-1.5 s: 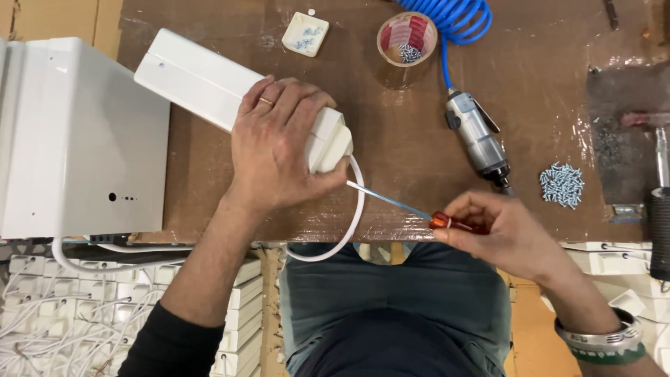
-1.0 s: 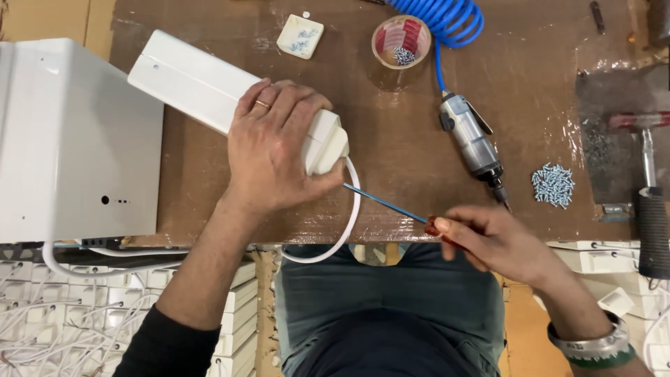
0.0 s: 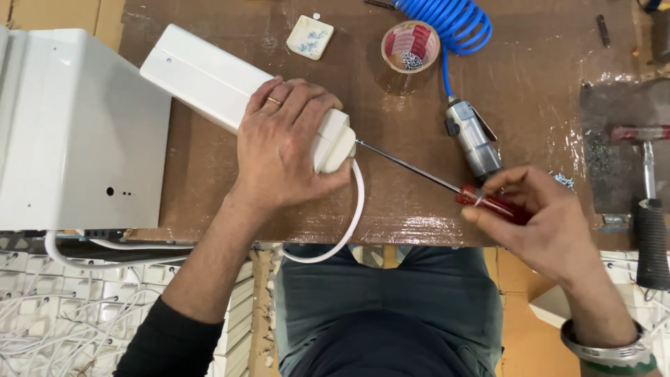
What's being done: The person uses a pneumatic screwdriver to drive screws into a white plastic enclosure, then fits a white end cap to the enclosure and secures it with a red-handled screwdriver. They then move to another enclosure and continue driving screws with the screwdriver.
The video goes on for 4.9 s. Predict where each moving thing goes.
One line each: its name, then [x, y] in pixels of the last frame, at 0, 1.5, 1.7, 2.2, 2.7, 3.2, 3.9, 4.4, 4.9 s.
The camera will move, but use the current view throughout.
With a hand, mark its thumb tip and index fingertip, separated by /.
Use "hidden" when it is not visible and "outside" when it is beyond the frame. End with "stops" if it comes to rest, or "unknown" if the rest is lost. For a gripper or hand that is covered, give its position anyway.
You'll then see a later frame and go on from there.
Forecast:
white enclosure with end cap and cable: [239, 95] [216, 102] [211, 109] [211, 113] [226, 99] [229, 101] [225, 97] stops
red-handled screwdriver: [450, 187] [437, 184] [436, 193] [433, 184] [436, 187] [441, 188] [440, 177] [441, 174] [445, 174]
left hand: [343, 156]/[331, 104] [332, 161]/[313, 108] [327, 167]/[313, 117] [323, 163]/[307, 117] [332, 155]/[322, 112] [332, 154]/[321, 113] [332, 153]/[318, 108] stops
right hand: [479, 204]/[487, 189] [453, 216]/[456, 193] [453, 220]/[458, 191] [448, 213]/[456, 190] [462, 195]/[453, 203] [467, 188]/[463, 219] [455, 215]/[457, 189] [459, 200]/[457, 193] [461, 204]/[467, 182]

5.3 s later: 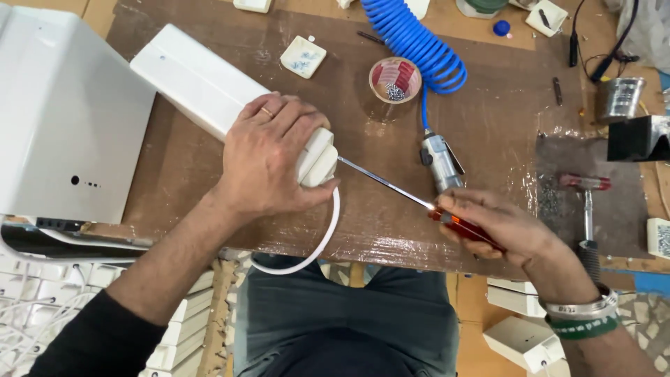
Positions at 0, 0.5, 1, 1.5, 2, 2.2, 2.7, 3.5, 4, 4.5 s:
left hand: [329, 177]/[318, 122] [321, 171]/[319, 124] [321, 169]/[317, 123] [320, 170]/[316, 125] [322, 171]/[316, 126] [320, 169]/[314, 126] [324, 173]/[314, 124] [318, 173]/[310, 126] [315, 168]/[308, 126] [315, 166]/[310, 125]
right hand: [450, 201]/[439, 222] [453, 209]/[437, 229] [452, 205]/[440, 227] [444, 207]/[442, 222] [450, 209]/[445, 221] [443, 222]/[448, 204] [447, 223]/[451, 207] [445, 205]/[436, 214] [431, 223]/[436, 207] [435, 221]/[431, 214]

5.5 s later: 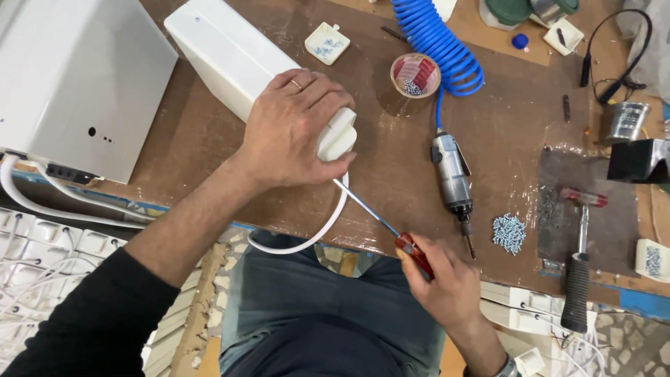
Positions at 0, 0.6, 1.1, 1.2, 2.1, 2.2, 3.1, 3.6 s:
white enclosure with end cap and cable: [249, 73] [256, 74] [255, 74] [254, 73] [264, 95] [272, 98] stops
red-handled screwdriver: [392, 230] [390, 241] [418, 220] [419, 218] [417, 210] stops
left hand: [347, 155]/[345, 106] [339, 158]/[344, 110] [341, 160]/[344, 111] [340, 160]/[343, 112] [272, 34]/outside [262, 25]/outside [262, 31]/[236, 12] [259, 32]/[233, 8]
right hand: [402, 254]/[414, 236] [410, 253]/[403, 272] [430, 249]/[438, 228] [431, 247]/[439, 226] [434, 236]/[445, 215] [433, 233]/[445, 214] [436, 220]/[429, 217] [423, 230]/[432, 212]

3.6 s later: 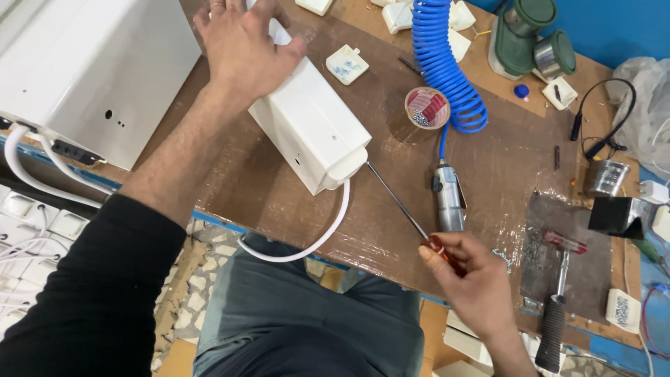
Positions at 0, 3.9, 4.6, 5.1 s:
red-handled screwdriver: [422, 232] [381, 247] [417, 203] [432, 211]
right hand: [427, 254]/[436, 238] [396, 263]/[387, 256] [414, 220]/[429, 204] [352, 155]/[335, 175]

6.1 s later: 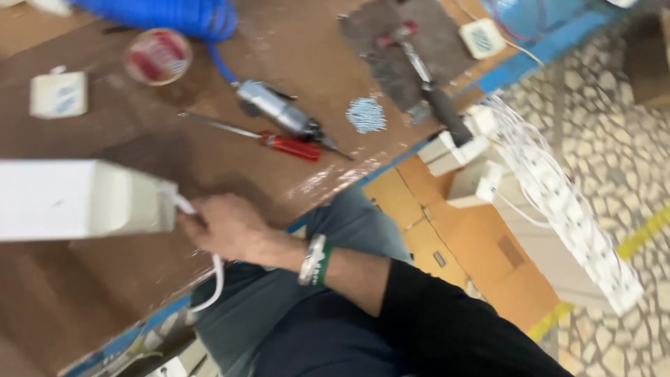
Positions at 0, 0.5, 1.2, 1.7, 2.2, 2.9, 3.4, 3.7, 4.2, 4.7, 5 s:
white enclosure with end cap and cable: [73, 199] [204, 185] [599, 293] [462, 212] [458, 187] [462, 191] [451, 209] hidden hidden hidden hidden
white enclosure with cable: outside outside outside outside outside outside outside outside outside outside [10, 328]
right hand: [181, 221]/[198, 224] [396, 263]/[423, 261] [662, 256]/[633, 263] [547, 204]/[538, 206] [562, 162]/[552, 165] [562, 174]/[552, 178] [598, 150]/[591, 146] [450, 157]/[445, 146] [249, 254]/[241, 236] [203, 308]/[195, 292] [215, 255]/[214, 225]

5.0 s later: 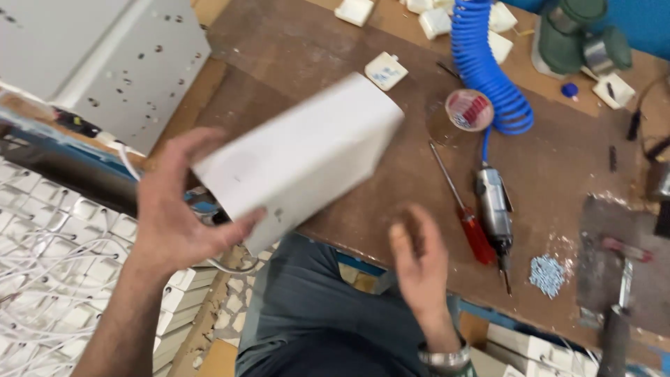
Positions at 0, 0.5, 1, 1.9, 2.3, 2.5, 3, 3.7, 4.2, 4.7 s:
white enclosure with cable: [298, 162] [404, 220] [416, 184] [425, 175] stops
silver pneumatic screwdriver: [494, 213] [494, 213] [494, 213] [494, 213] [494, 213] [494, 213] [494, 213] [494, 213] [514, 202] [580, 248]
pinch of small silver screws: hidden hidden hidden hidden hidden hidden [575, 266] [454, 305] hidden hidden
left hand: [252, 212]/[215, 135] [345, 219]/[337, 153] [315, 124]/[342, 126] [318, 227]/[311, 212] [410, 284]/[404, 272] [407, 281]/[402, 271] [411, 287]/[405, 277] [416, 281]/[435, 277] [385, 284]/[395, 281] [394, 285]/[406, 282]
right hand: [390, 236]/[401, 216] [541, 230]/[490, 200] [539, 218]/[503, 188] [574, 285]/[582, 274] [565, 264]/[562, 247] [570, 265]/[562, 248] [559, 261]/[562, 250] [447, 305]/[449, 291] [497, 216]/[531, 201] [561, 245]/[546, 232]

